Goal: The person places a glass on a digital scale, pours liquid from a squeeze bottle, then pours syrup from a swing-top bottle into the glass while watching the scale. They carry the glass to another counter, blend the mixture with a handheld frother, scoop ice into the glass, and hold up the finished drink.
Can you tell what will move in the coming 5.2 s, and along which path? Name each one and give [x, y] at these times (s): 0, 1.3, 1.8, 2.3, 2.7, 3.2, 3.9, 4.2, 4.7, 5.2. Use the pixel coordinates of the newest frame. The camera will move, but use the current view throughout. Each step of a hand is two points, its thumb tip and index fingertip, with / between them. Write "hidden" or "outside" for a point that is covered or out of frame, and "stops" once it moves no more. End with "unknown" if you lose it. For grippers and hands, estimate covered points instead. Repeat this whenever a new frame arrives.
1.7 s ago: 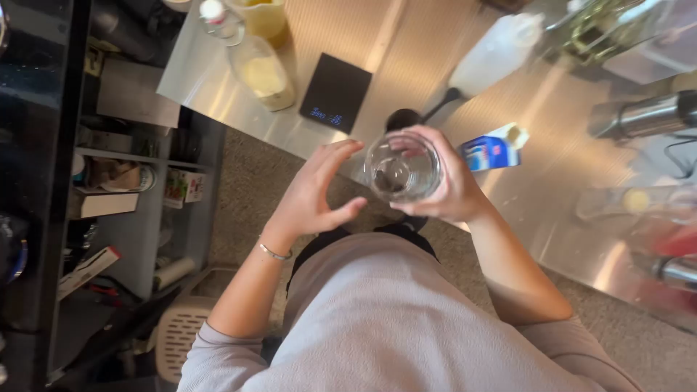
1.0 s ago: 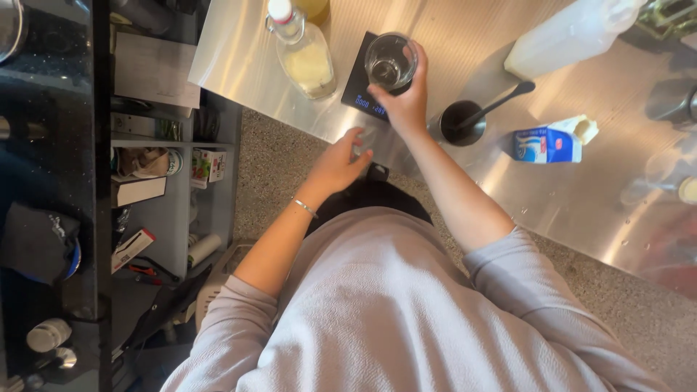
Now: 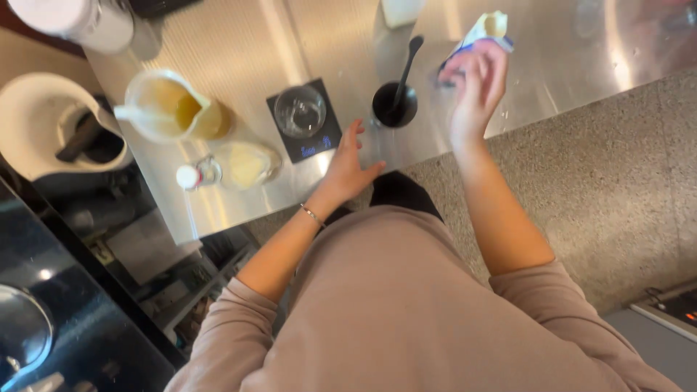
white plastic squeeze bottle: [402, 11] [317, 46] [307, 64] [306, 67] [310, 66] [308, 66] [310, 59] [310, 55] [316, 37] outside
left hand: [383, 166]/[359, 120] [271, 138]/[247, 119] [294, 128]/[278, 115] [289, 136]/[282, 121] [288, 135]/[281, 118] [287, 135]/[279, 119] [284, 130]/[276, 114] [282, 125]/[273, 109] [275, 89]/[274, 68] outside
right hand: [461, 63]/[470, 51] [333, 26]/[308, 29] [310, 42]/[294, 55] [303, 50]/[288, 58] [307, 50]/[294, 55] [308, 47]/[296, 56] [318, 49]/[289, 49] [318, 54]/[291, 47] [340, 66]/[292, 23] [381, 28]/outside

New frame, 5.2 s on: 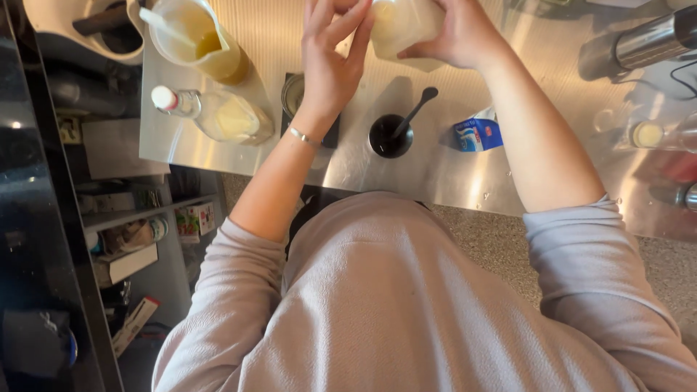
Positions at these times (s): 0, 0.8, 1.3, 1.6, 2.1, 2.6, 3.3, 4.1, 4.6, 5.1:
white plastic squeeze bottle: [405, 27] [388, 69] stops
swing-top glass bottle: [225, 115] [225, 115] [223, 111] [247, 157] [311, 184] [342, 194] [344, 181] [346, 169] [347, 163] [352, 159]
left hand: [369, 16]/outside [223, 137]/[161, 128] [243, 135]/[198, 91] [248, 197]/[239, 143] [309, 227]/[305, 165] [347, 231]/[333, 170] [353, 220]/[335, 170] [314, 140]/[345, 147] [318, 136]/[351, 147] [319, 132]/[351, 140]
right hand: [402, 60]/outside [474, 41]/outside [312, 177]/[327, 140] [239, 164]/[245, 127] [292, 174]/[311, 154] [346, 186]/[364, 149] [344, 229]/[363, 171] [323, 206]/[358, 164] [323, 202]/[357, 157] [331, 199]/[364, 153]

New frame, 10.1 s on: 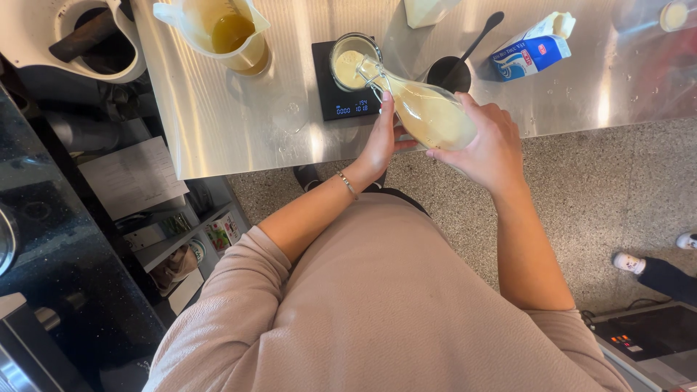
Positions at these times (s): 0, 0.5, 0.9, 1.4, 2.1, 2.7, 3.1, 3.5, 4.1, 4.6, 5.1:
left hand: [385, 95]/[409, 96] [384, 96]/[410, 97] [384, 96]/[408, 97] [383, 97]/[410, 98] [382, 95]/[407, 95] [381, 95]/[407, 97] [381, 95]/[407, 98] [382, 96]/[409, 98] [381, 97]/[406, 98] [381, 96]/[406, 96] [410, 109]/[407, 88]
right hand: [429, 159]/[456, 96] [429, 158]/[455, 97] [428, 159]/[454, 98] [427, 159]/[453, 97] [427, 158]/[453, 96] [426, 158]/[453, 95] [427, 158]/[455, 96] [427, 159]/[456, 96] [424, 159]/[452, 98] [426, 158]/[454, 95] [411, 154]/[442, 96]

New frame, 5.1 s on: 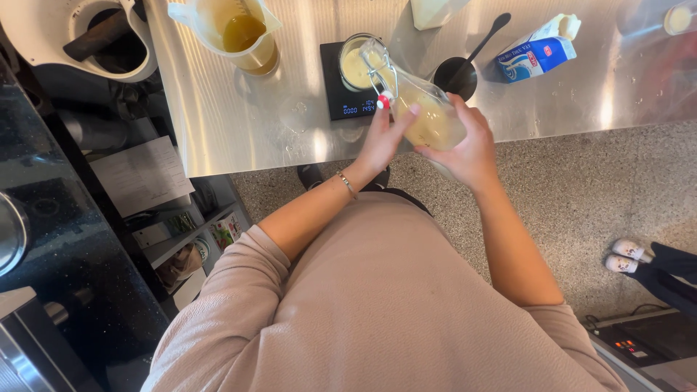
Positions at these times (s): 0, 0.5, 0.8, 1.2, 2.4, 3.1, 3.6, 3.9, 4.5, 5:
clear drinking glass: [360, 62] [360, 62] [360, 62] [361, 62] outside outside outside outside outside outside
swing-top glass bottle: [421, 107] [365, 120] [272, 109] [277, 89] [303, 103] stops
left hand: [415, 109]/[412, 89] [391, 165]/[364, 104] [309, 126]/[249, 86] [309, 105]/[251, 65] [688, 166]/[688, 112] outside outside outside outside outside
right hand: [416, 154]/[446, 97] [376, 173]/[396, 111] [383, 99]/[399, 70] [344, 87]/[378, 39] outside outside outside outside outside outside

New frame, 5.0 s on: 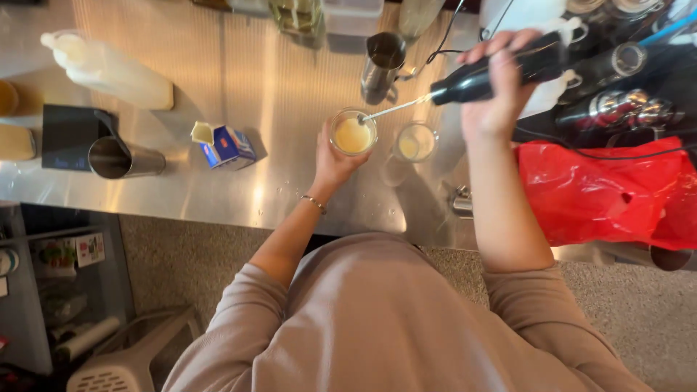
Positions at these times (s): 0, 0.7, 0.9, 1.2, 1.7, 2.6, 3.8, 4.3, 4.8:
clear drinking glass: [353, 133] [341, 149] stops
black handheld frother: [495, 72] [370, 138] [364, 144] stops
left hand: [369, 152]/[342, 118] [355, 165]/[329, 133] [352, 168]/[330, 136] stops
right hand: [497, 58]/[516, 49] [343, 146]/[359, 130] [335, 151]/[348, 141] stops

